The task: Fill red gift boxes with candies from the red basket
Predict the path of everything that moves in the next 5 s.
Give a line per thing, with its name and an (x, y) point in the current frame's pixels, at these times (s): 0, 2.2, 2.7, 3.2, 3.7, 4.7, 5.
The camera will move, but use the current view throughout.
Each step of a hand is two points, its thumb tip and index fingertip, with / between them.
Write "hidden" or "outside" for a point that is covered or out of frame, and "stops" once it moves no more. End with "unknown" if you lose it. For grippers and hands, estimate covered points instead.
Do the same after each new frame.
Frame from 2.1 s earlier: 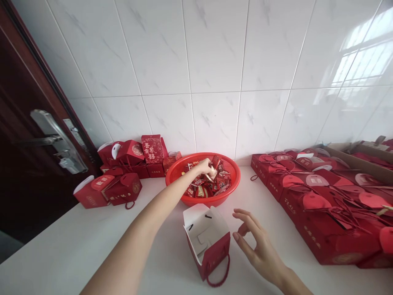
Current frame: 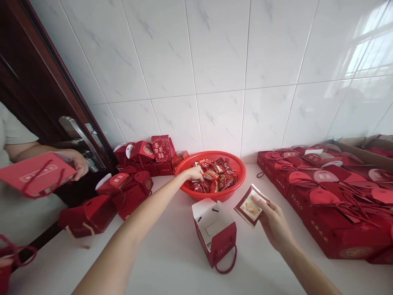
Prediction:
cream snack packet with brown border: (252, 205) (257, 207) (255, 208) (256, 208) (255, 205) (259, 202) (259, 202)
white and red double-happiness packet: hidden hidden (204, 172) (214, 165) (224, 172) (245, 188) (245, 188)
left hand: (208, 177)/(204, 177) (208, 185)/(207, 186) (203, 168)/(204, 165) (210, 168)/(210, 167) (216, 177)/(219, 178) (200, 194)/(200, 188) (200, 190)/(206, 184)
right hand: (251, 199)/(246, 197) (252, 199)/(249, 195) (251, 199)/(248, 197) (251, 199)/(248, 197) (253, 199)/(245, 194) (259, 196)/(252, 186) (258, 196)/(251, 187)

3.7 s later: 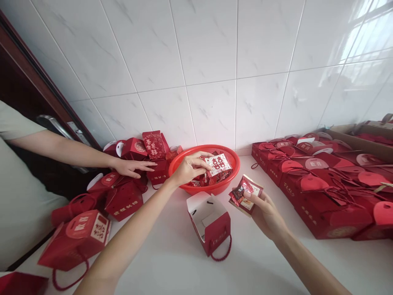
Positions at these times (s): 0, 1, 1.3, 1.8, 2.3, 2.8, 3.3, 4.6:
white and red double-happiness packet: (217, 165) (238, 180) (238, 180) (238, 180) (238, 180) (238, 180) (236, 181) (235, 182)
left hand: (209, 170)/(212, 171) (195, 188)/(195, 182) (196, 184)/(202, 178) (198, 171)/(202, 160) (196, 168)/(201, 162) (193, 168)/(201, 163) (197, 186)/(203, 186) (197, 173)/(203, 172)
right hand: (245, 190)/(238, 185) (251, 187)/(244, 177) (250, 187)/(244, 179) (250, 188)/(244, 180) (250, 188)/(244, 179) (249, 188)/(244, 182) (248, 189)/(242, 182) (246, 189)/(241, 184)

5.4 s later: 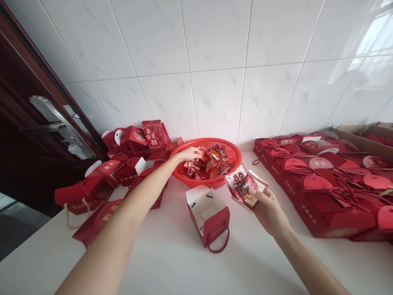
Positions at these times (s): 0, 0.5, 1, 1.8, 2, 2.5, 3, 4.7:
cream snack packet with brown border: (252, 192) (256, 189) (262, 187) (258, 189) (254, 189) (253, 189) (255, 188) (217, 152)
small dark red candy packet: (242, 188) (252, 188) (260, 185) (247, 185) (243, 185) (243, 185) (246, 183) (200, 152)
white and red double-happiness packet: (237, 178) (242, 175) (248, 173) (244, 176) (241, 177) (241, 176) (243, 176) (205, 148)
left hand: (204, 160)/(201, 160) (204, 163)/(201, 165) (221, 157)/(218, 158) (209, 165)/(211, 163) (207, 168)/(210, 164) (208, 168)/(210, 164) (202, 158)/(207, 155) (201, 150)/(205, 149)
right hand: (249, 186)/(243, 180) (255, 186)/(248, 175) (260, 183)/(252, 172) (255, 183)/(249, 176) (253, 184)/(247, 177) (252, 184)/(247, 179) (253, 184)/(247, 177) (211, 152)/(212, 149)

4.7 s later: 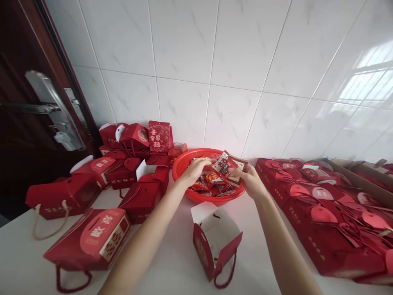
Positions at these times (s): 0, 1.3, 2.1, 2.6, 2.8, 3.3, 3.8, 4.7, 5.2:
small red gift box with rope handle: (217, 241) (217, 241) (217, 241) (217, 241) (217, 241) (217, 241) (217, 241) (223, 250) (223, 249)
cream snack packet with brown border: (234, 169) (231, 170) (252, 170) (268, 174) (266, 175) (264, 175) (260, 190) (268, 203) (242, 205)
small dark red candy packet: (223, 168) hidden hidden (213, 219) (225, 243) (225, 243) (225, 243) hidden hidden
white and red double-happiness packet: (222, 162) hidden (238, 163) (249, 166) (246, 167) (245, 168) (233, 185) (225, 246) (223, 249)
small red-orange candy packet: hidden (217, 166) (220, 170) (219, 210) (216, 199) (217, 216) (225, 254) hidden hidden
left hand: (213, 163)/(217, 162) (224, 175)/(223, 160) (222, 171)/(219, 175) (218, 209)/(222, 210) (223, 215)/(228, 215) (218, 204)/(238, 200) (233, 181)/(233, 173) (220, 228)/(229, 224) (207, 248)/(216, 222)
right hand: (229, 169)/(227, 165) (223, 168)/(222, 165) (242, 162)/(241, 163) (256, 169)/(252, 166) (255, 171)/(249, 167) (252, 171)/(247, 165) (250, 196)/(237, 181) (256, 205)/(247, 198) (237, 205)/(229, 205)

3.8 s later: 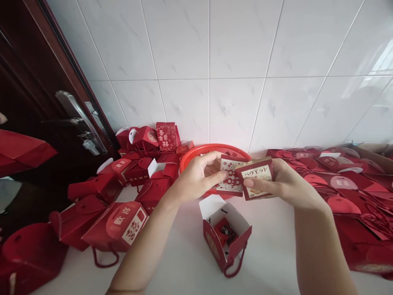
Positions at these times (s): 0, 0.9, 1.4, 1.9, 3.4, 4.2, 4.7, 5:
small red gift box with rope handle: (225, 234) (227, 238) (227, 237) (230, 238) (228, 235) (233, 240) (233, 226) (233, 226)
cream snack packet with brown border: (257, 179) (264, 191) (239, 194) (252, 167) hidden hidden hidden hidden
white and red double-happiness packet: (230, 175) (228, 234) (226, 237) (230, 238) hidden hidden hidden hidden
left hand: (231, 172)/(232, 164) (223, 218)/(233, 214) (210, 235)/(220, 212) (218, 243)/(222, 240) (223, 176)/(226, 177) (216, 249)/(229, 217) (219, 171)/(223, 169) (218, 162)/(217, 162)
right hand: (246, 185)/(235, 172) (251, 194)/(244, 188) (234, 194)/(227, 195) (249, 159)/(250, 159) unknown

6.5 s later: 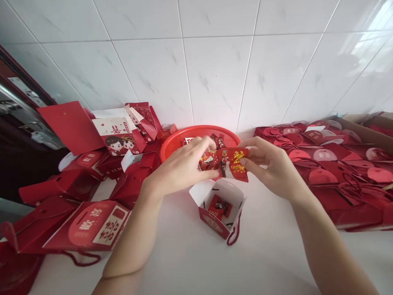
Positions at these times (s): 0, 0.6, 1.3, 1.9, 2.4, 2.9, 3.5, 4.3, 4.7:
small red gift box with rope handle: (219, 208) (222, 215) (225, 214) (244, 217) (248, 214) (247, 215) (237, 214) stops
red and gold candy packet: (232, 164) (229, 189) (226, 215) (226, 215) hidden hidden hidden hidden hidden
left hand: (220, 176)/(217, 159) (205, 243)/(201, 208) (210, 237)/(209, 200) (225, 246)/(231, 229) (252, 235)/(248, 237) (244, 228)/(238, 237) (236, 213)/(229, 203) (239, 214)/(235, 205) (240, 214)/(235, 205)

